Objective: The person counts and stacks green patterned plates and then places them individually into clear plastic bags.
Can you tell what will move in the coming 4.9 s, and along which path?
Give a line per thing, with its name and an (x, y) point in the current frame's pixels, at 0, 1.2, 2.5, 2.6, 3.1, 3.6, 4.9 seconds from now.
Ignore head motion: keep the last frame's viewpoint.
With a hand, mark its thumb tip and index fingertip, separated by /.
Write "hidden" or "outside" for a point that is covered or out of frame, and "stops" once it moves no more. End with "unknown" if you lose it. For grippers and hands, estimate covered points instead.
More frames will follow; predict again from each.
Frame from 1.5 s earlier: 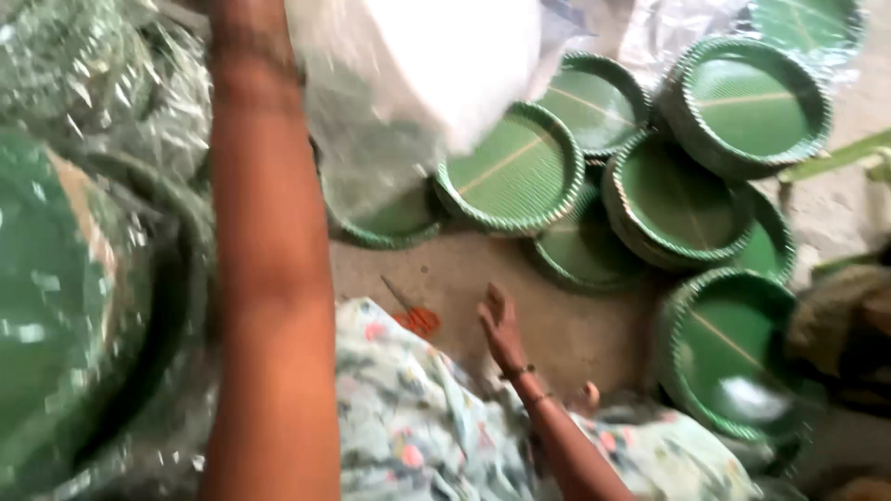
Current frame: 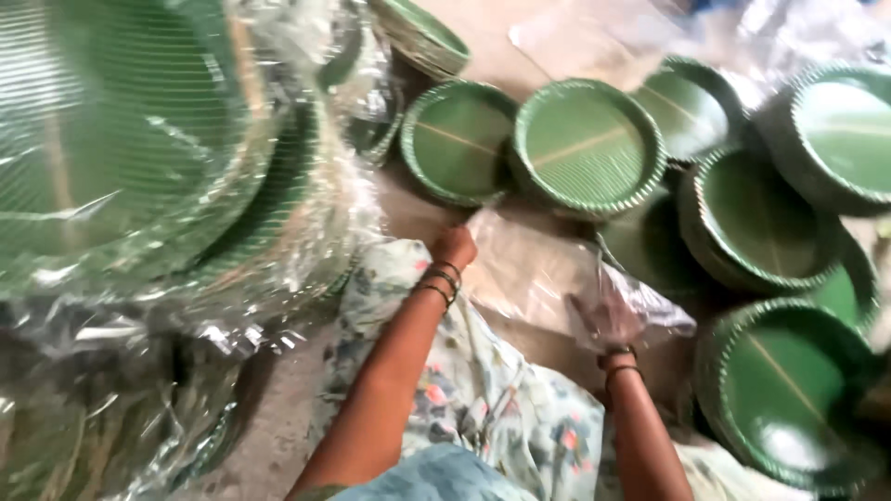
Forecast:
bundle of clear plastic bags: (557, 283) (525, 288) (782, 366) (826, 365) (588, 249) (546, 291) (524, 302)
left hand: (465, 241)/(462, 239) (446, 228)/(443, 227) (487, 233)/(477, 220) (518, 264)/(510, 254) (503, 247)/(520, 244) (460, 228)/(459, 219) (528, 254)/(526, 226)
right hand: (570, 301)/(601, 268) (565, 312)/(567, 306) outside outside (713, 352)/(717, 350) (635, 387)/(656, 376) (592, 320)/(592, 307)

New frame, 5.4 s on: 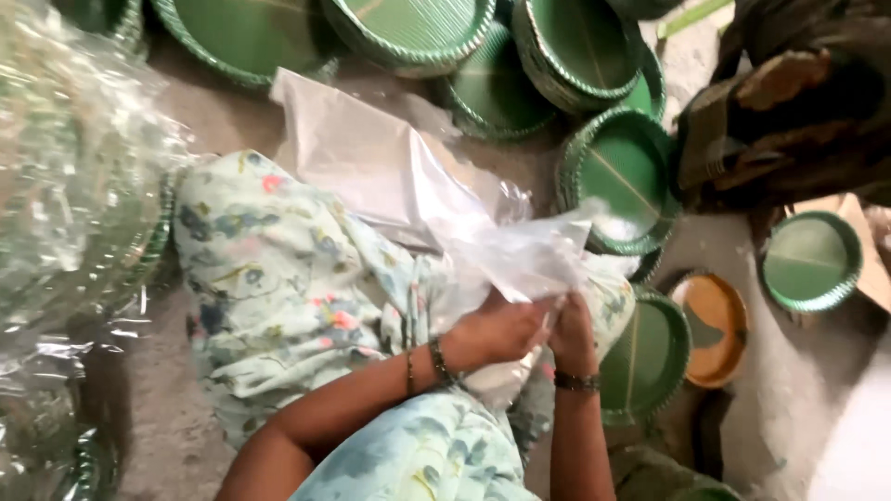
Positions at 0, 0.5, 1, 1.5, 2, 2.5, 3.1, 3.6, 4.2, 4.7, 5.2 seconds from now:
bundle of clear plastic bags: (452, 230) (452, 224) (412, 138) (413, 156) (482, 81) (417, 123) (404, 128) (417, 168) (410, 155) (391, 168) (397, 163)
left hand: (546, 322)/(567, 281) (466, 277)/(448, 272) (334, 150)/(314, 139) (357, 129)/(340, 122) (399, 57)/(372, 38) (417, 222)/(410, 196) (438, 236)/(430, 205) (328, 134)/(311, 131) (346, 151)/(316, 122) (351, 151)/(349, 125) (438, 210)/(428, 214)
right hand: (580, 281)/(550, 267) (555, 258)/(530, 252) (509, 149)/(498, 150) (483, 183)/(484, 190) (549, 167)/(550, 155) (496, 195)/(508, 168) (481, 180)/(501, 156) (503, 159)/(511, 162) (477, 165)/(485, 168) (487, 188)/(494, 186) (440, 231)/(443, 227)

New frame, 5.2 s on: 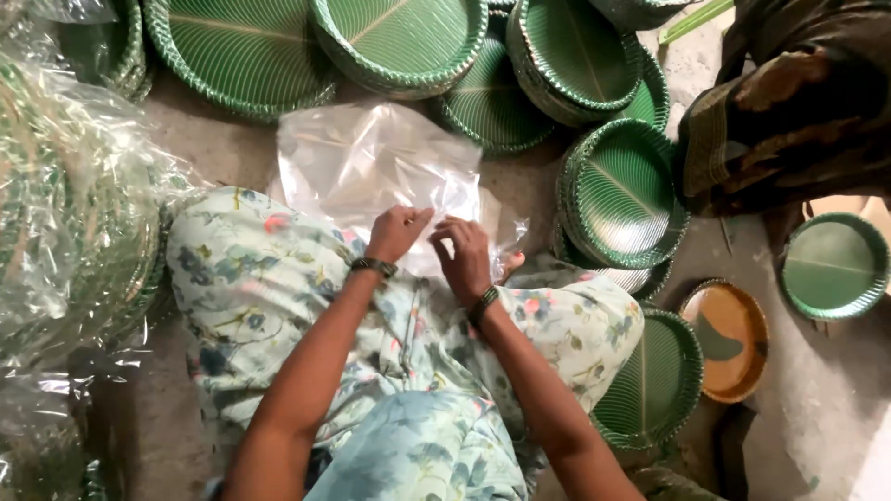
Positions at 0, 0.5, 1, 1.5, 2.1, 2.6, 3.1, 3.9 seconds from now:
clear plastic bag: (425, 216) (422, 215) (444, 222) (445, 227) (440, 229) (425, 180) (492, 127) (551, 169)
left hand: (431, 221)/(421, 224) (420, 211)/(423, 211) (446, 225)/(438, 224) (448, 234)/(444, 241) (362, 178)/(369, 190) (232, 123)/(233, 119) (318, 151)/(326, 145) (495, 182)/(487, 177)
right hand: (433, 244)/(434, 240) (440, 227)/(440, 217) (456, 242)/(470, 209) (461, 248)/(485, 228) (516, 247)/(520, 245) (594, 237)/(597, 226) (506, 250)/(509, 268) (589, 182)/(602, 168)

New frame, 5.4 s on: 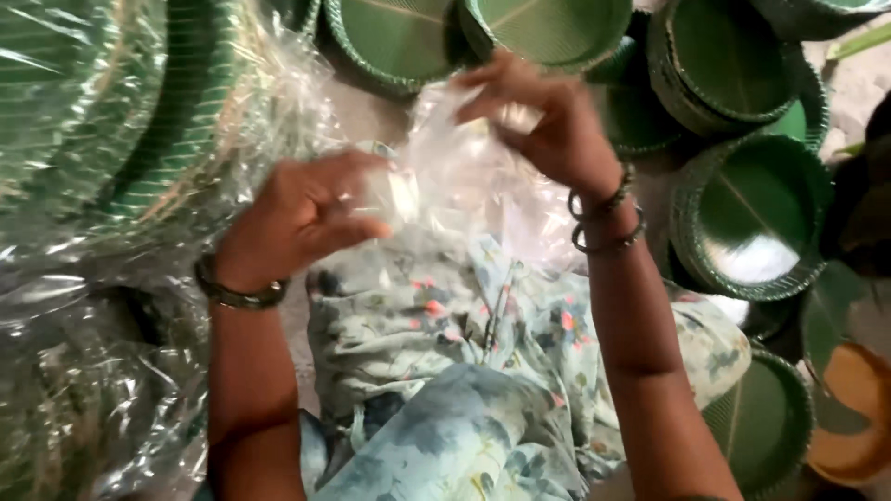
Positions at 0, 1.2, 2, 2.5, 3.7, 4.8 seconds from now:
stack of green leaf-pattern plates: (752, 218) (752, 218) (752, 218) (747, 232) (660, 423) (660, 423)
clear plastic bag: (439, 167) (511, 215) (536, 257) (453, 218) (746, 285) (658, 325)
left hand: (384, 225)/(388, 169) (422, 209)/(404, 214) (494, 255)/(485, 260) (386, 160)/(384, 160) (688, 225)/(700, 221) (577, 296)/(579, 294)
right hand: (484, 150)/(460, 109) (582, 207)/(608, 198) (547, 269)/(549, 261) (745, 297)/(768, 295) (865, 306)/(880, 289) outside

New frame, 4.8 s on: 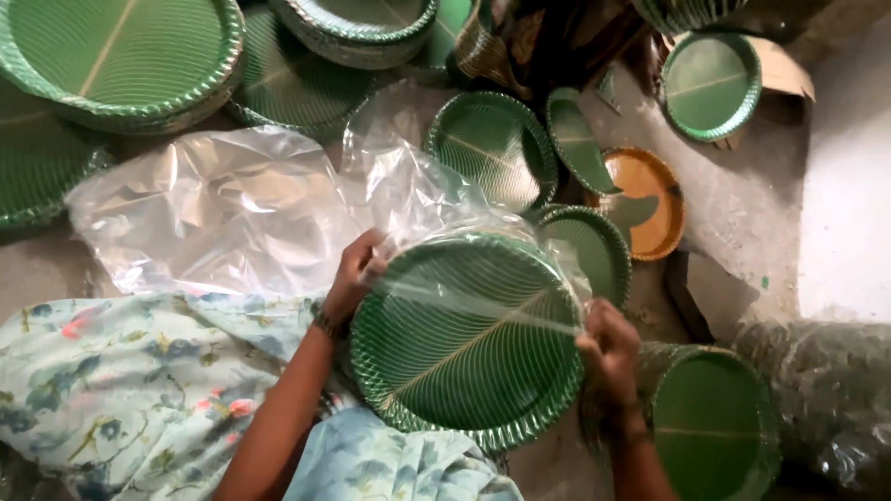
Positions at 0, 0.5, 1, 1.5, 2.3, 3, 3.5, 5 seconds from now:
stack of green leaf-pattern plates: (466, 341) (471, 326) (459, 268) (290, 148) (31, 106) hidden hidden hidden
clear plastic bag: (452, 230) (461, 241) (436, 218) (312, 161) (102, 114) hidden hidden hidden
clear plastic bag: hidden hidden hidden hidden hidden hidden (268, 200) (264, 276)
left hand: (378, 256)/(389, 245) (359, 279)/(346, 269) (344, 313)/(341, 306) (333, 342)/(296, 310) (117, 234)/(99, 222) (129, 101)/(127, 100) (262, 161)/(244, 148) (292, 275)/(272, 268)
right hand: (581, 337)/(586, 332) (569, 351)/(597, 369) (516, 269)/(504, 261) (369, 263)/(389, 211) (396, 168)/(393, 161) (413, 157)/(407, 147) (369, 202)/(365, 193) (307, 334)/(278, 331)

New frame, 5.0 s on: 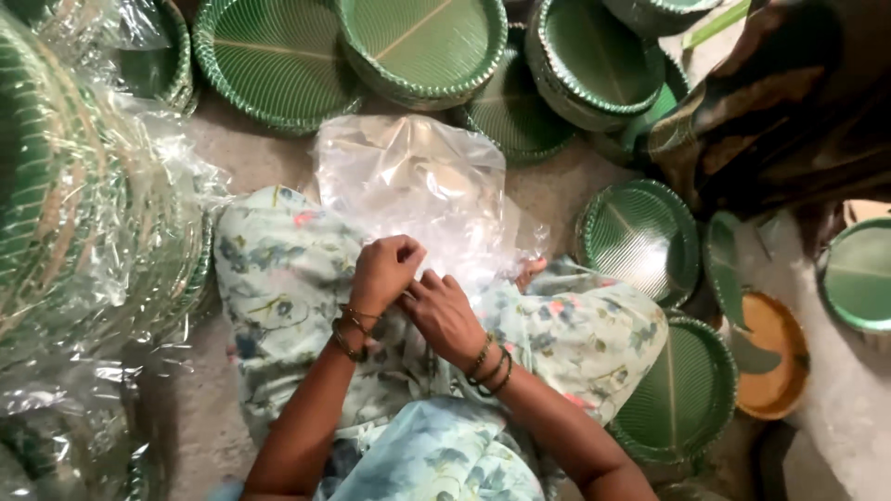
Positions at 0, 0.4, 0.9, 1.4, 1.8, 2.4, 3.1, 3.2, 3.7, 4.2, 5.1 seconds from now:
stack of green leaf-pattern plates: (422, 39) (422, 39) (422, 39) (423, 63) (547, 189) (561, 369) (561, 369) (561, 369) (553, 367) (631, 200) (529, 178)
clear plastic bag: (432, 244) (483, 211) (447, 204) (370, 181) (370, 181) (621, 201) (643, 240) (649, 255) (616, 289) (678, 178) (556, 179)
left hand: (427, 255)/(413, 241) (494, 282)/(460, 224) (389, 164)/(396, 164) (349, 235)/(343, 205) (355, 224)/(346, 191) (631, 231)/(604, 210) (525, 200)/(526, 207) (540, 228)/(534, 238) (495, 272)/(489, 273) (453, 275)/(443, 259) (475, 340)/(472, 320)
right hand: (417, 311)/(396, 294) (540, 201)/(537, 175) (512, 187)/(520, 161) (500, 90)/(493, 93) (619, 222)/(603, 206) (600, 234)/(647, 175) (699, 279)/(692, 287) (677, 315)/(679, 317) (620, 446)/(621, 430) (623, 293)/(602, 280) (550, 259)/(533, 254)

